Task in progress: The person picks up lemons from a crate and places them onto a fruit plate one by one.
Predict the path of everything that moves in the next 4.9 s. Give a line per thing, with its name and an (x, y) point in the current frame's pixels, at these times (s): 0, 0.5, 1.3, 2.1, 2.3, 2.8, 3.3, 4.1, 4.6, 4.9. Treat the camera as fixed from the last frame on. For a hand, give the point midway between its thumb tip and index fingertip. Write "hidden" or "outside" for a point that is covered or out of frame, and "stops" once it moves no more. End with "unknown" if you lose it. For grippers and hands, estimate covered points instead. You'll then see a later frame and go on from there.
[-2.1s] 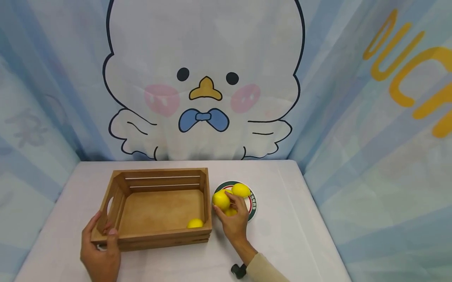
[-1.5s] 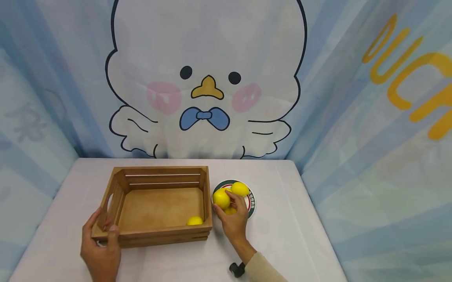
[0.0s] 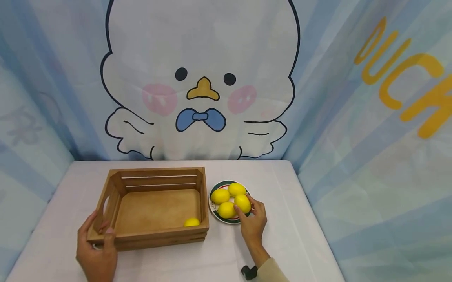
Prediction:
right hand: (242, 199) (244, 199) (244, 198) (247, 198) (248, 194) (245, 186) (238, 182) (211, 188) (200, 195) (195, 198)

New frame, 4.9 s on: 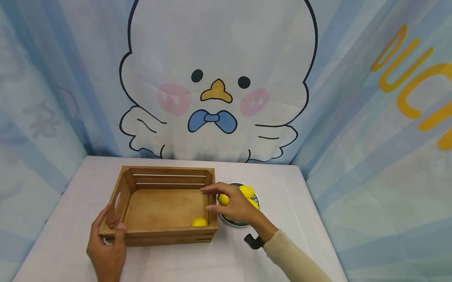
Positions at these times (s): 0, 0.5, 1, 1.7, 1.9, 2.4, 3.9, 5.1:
right hand: (205, 198) (195, 203) (191, 203) (188, 208) (191, 210) (193, 213) (197, 226) (199, 227)

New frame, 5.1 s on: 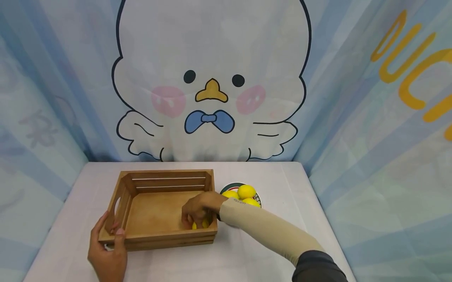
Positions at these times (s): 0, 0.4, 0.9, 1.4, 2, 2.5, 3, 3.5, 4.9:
yellow lemon: (200, 225) (199, 225) (188, 220) (176, 208) (175, 204) (175, 203) (175, 206) (195, 225) (200, 224)
right hand: (199, 229) (200, 228) (189, 223) (176, 212) (173, 208) (172, 207) (174, 210) (180, 212) (202, 225)

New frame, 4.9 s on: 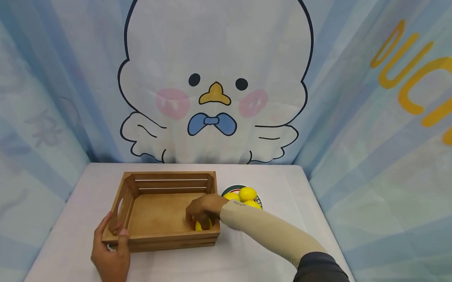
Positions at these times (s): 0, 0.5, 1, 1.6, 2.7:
yellow lemon: (202, 226) (200, 226) (186, 220) (176, 202) (230, 176)
right hand: (204, 226) (204, 227) (189, 221) (176, 203) (228, 175)

